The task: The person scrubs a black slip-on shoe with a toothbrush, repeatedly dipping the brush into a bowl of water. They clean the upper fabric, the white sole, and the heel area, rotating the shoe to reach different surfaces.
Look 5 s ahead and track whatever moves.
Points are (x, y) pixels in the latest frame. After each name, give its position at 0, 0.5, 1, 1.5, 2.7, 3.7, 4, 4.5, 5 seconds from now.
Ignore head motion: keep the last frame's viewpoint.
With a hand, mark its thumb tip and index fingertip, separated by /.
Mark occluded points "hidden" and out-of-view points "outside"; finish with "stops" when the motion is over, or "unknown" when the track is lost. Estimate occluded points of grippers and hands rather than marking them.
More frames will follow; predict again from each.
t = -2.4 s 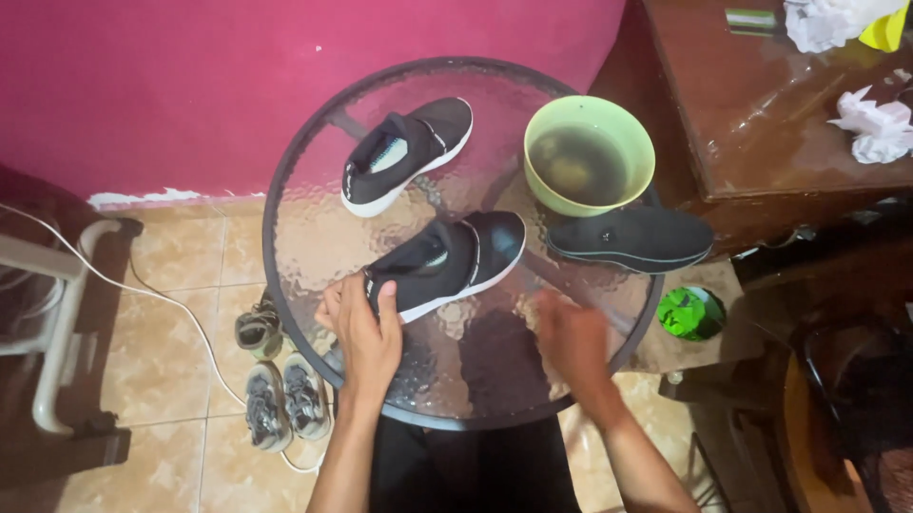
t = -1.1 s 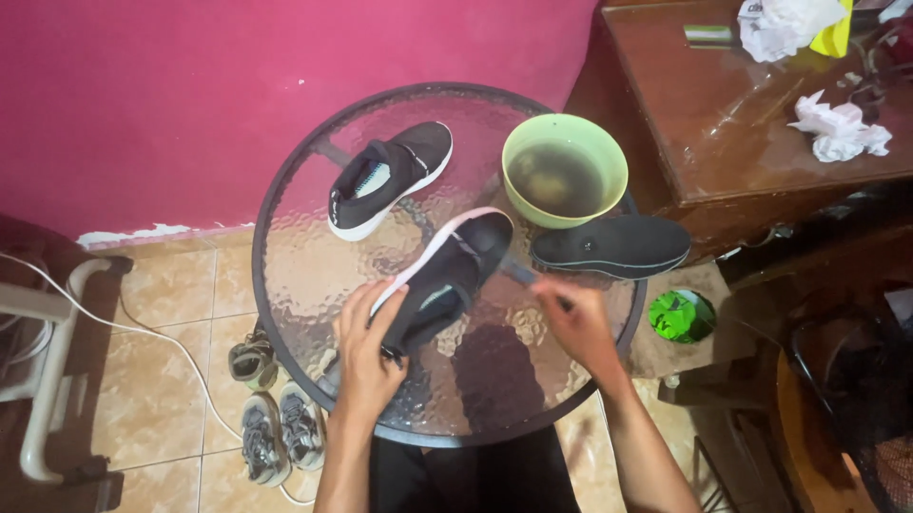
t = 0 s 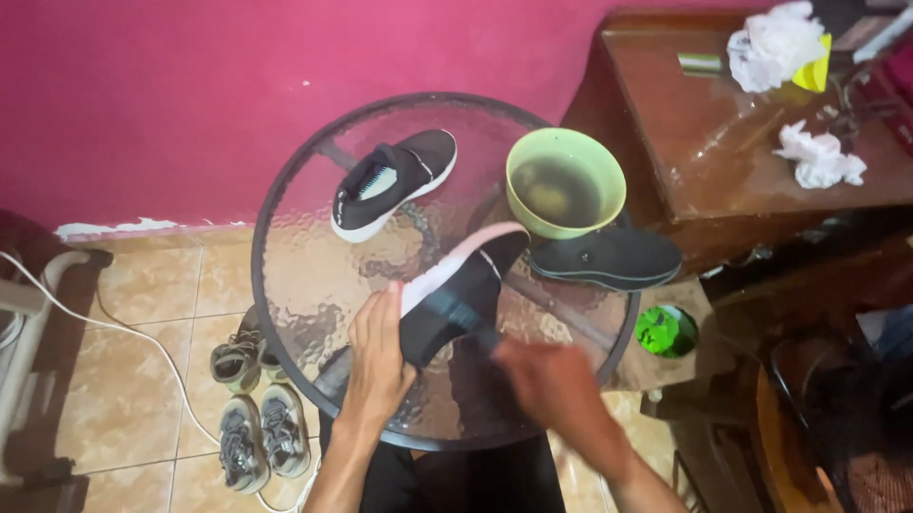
black slip-on shoe with white sole: (459, 289) (451, 293) (447, 286) (434, 278) stops
blue toothbrush: (478, 329) (458, 349) (441, 367) (434, 364) (494, 314) (481, 297) (476, 297) (477, 301) (472, 306)
left hand: (392, 358)/(392, 289) (386, 352)/(380, 296) (381, 369)/(377, 287) (386, 362)/(363, 284) (397, 354)/(388, 284) (422, 336)/(397, 288) (422, 340)/(399, 293) stops
right hand: (501, 354)/(500, 369) (489, 382)/(481, 382) (470, 404)/(470, 390) (458, 401)/(456, 390) (499, 327)/(502, 330) (490, 315)/(483, 316) (492, 317)/(485, 318) stops

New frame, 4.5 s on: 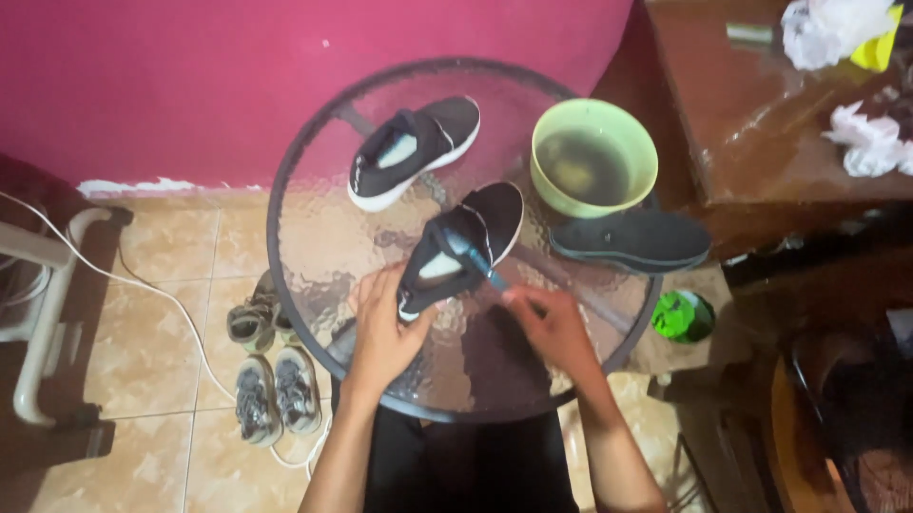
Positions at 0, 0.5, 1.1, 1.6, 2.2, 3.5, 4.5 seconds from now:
black slip-on shoe with white sole: (459, 249) (460, 251) (454, 252) (449, 258) (448, 257) (437, 263) (447, 259)
blue toothbrush: (495, 278) (489, 283) (506, 269) (472, 303) (479, 282) (432, 321) (481, 300)
left hand: (438, 308)/(417, 271) (441, 309)/(419, 268) (441, 303)/(413, 268) (423, 294)/(408, 274) (395, 288)/(406, 275) (353, 285)/(375, 307) (386, 280)/(376, 270)
right hand: (507, 299)/(502, 298) (510, 302)/(500, 300) (525, 295)/(520, 294) (481, 325)/(484, 322) (494, 313)/(496, 299) (464, 342)/(465, 353) (501, 330)/(506, 325)

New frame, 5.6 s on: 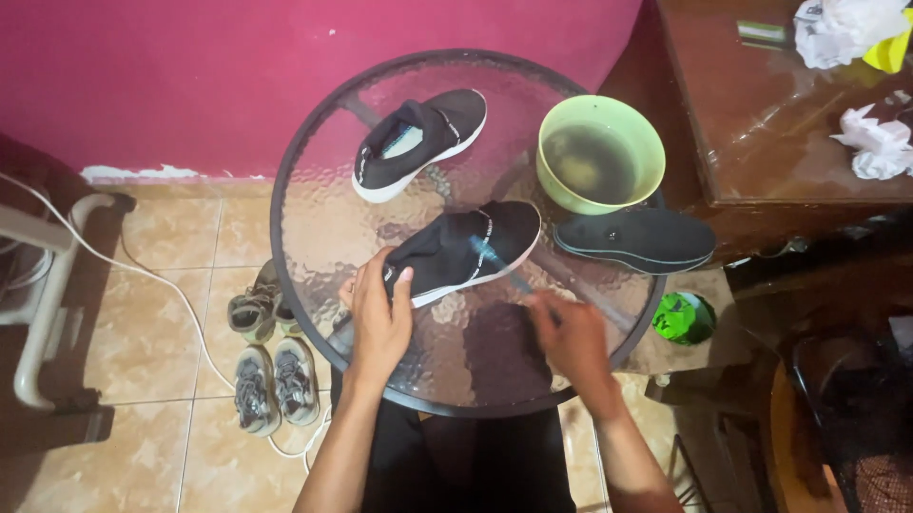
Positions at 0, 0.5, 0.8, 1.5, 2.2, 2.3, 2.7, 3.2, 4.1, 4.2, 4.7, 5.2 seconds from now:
black slip-on shoe with white sole: (461, 254) (464, 251) (466, 252) (463, 247) (457, 245) (457, 245) (455, 243) (453, 242) (461, 250) (463, 241) (466, 245) (460, 234)
blue toothbrush: (514, 278) (537, 270) (520, 275) (501, 272) (471, 291) (492, 279) (495, 269) (495, 257) (507, 251) (491, 266) (507, 286) (511, 268)
left hand: (408, 273)/(396, 249) (446, 297)/(407, 254) (460, 311)/(425, 264) (464, 309)/(424, 272) (452, 298)/(417, 276) (455, 304)/(414, 273) (458, 307)/(414, 276) (456, 304)/(414, 276) (451, 305)/(425, 272) (442, 298)/(426, 267) (413, 314)/(426, 263) (430, 293)/(402, 242)
right hand: (528, 305)/(532, 303) (549, 297)/(552, 290) (531, 302)/(530, 291) (519, 306)/(521, 295) (491, 332)/(483, 325) (498, 312)/(505, 317) (501, 294)/(511, 305) (502, 289)/(515, 302) (511, 269)/(514, 265) (499, 293)/(501, 291) (523, 309)/(522, 297) (525, 291)/(521, 287)

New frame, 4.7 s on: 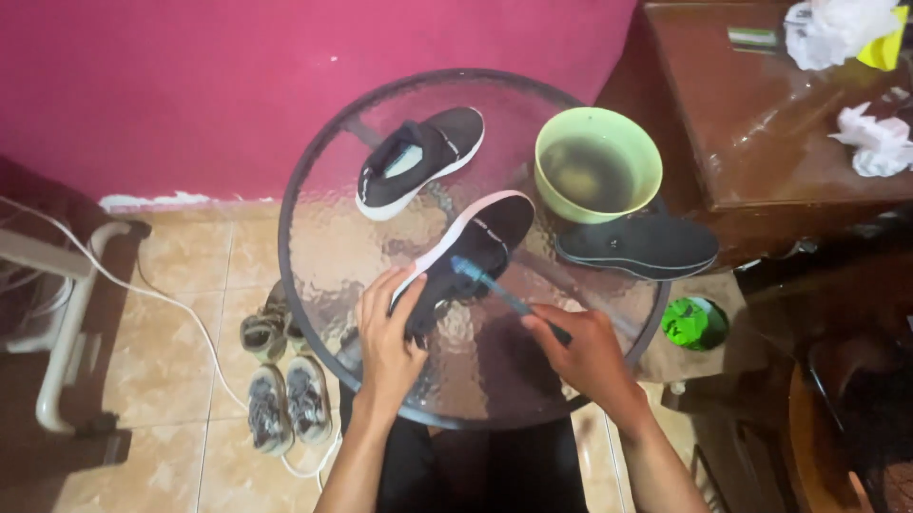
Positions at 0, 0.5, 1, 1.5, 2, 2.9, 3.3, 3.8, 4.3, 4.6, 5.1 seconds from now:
black slip-on shoe with white sole: (465, 259) (458, 248) (459, 231) (480, 240) (480, 254) (475, 255) (476, 257) stops
blue toothbrush: (508, 298) (511, 280) (502, 264) (520, 259) (528, 258) (490, 294) (466, 329) (472, 324) (474, 320) (493, 296) (481, 312)
left hand: (415, 329)/(426, 278) (431, 307)/(401, 259) (460, 272)/(435, 271) (464, 280)/(475, 268) (453, 295)/(470, 252) (435, 288)/(445, 234) stops
right hand: (524, 321)/(523, 309) (526, 303)/(522, 299) (511, 289)/(513, 275) (528, 283)/(531, 268) (533, 284)/(531, 276) (510, 313)/(509, 300) (494, 333)/(490, 324) (494, 332)/(489, 319) (496, 333)/(489, 319) (512, 318)/(509, 305) (498, 328)/(493, 316)

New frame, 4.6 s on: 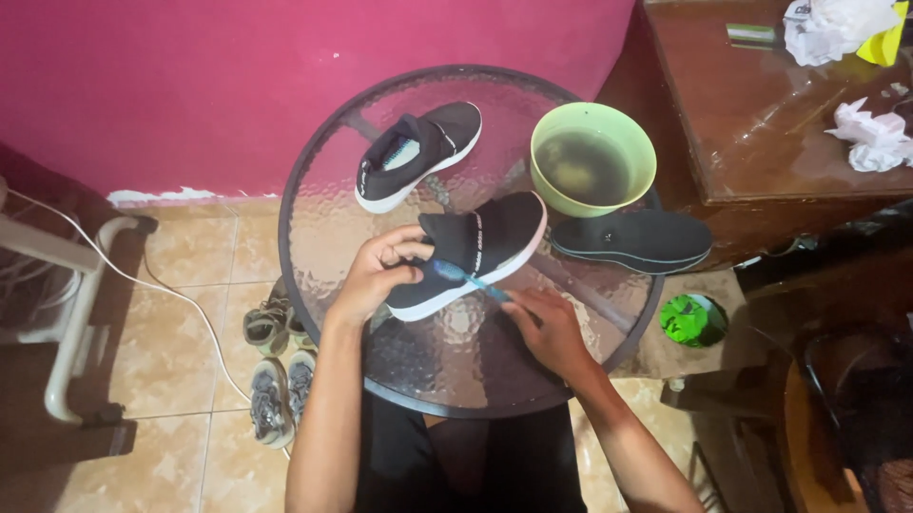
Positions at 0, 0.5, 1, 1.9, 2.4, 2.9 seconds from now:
black slip-on shoe with white sole: (469, 252) (468, 254) (468, 257) (464, 250) (462, 249) (453, 242)
blue toothbrush: (484, 286) (471, 302) (459, 311) (494, 280) (517, 269) (524, 259)
left hand: (424, 283)/(433, 230) (425, 282)/(436, 227) (422, 283)/(434, 230) (417, 279)/(422, 226) (412, 278)/(419, 225) (407, 273)/(411, 216)
right hand: (502, 308)/(499, 296) (487, 318)/(483, 306) (481, 321)/(475, 312) (505, 300)/(505, 285) (522, 292)/(525, 281) (534, 288)/(538, 275)

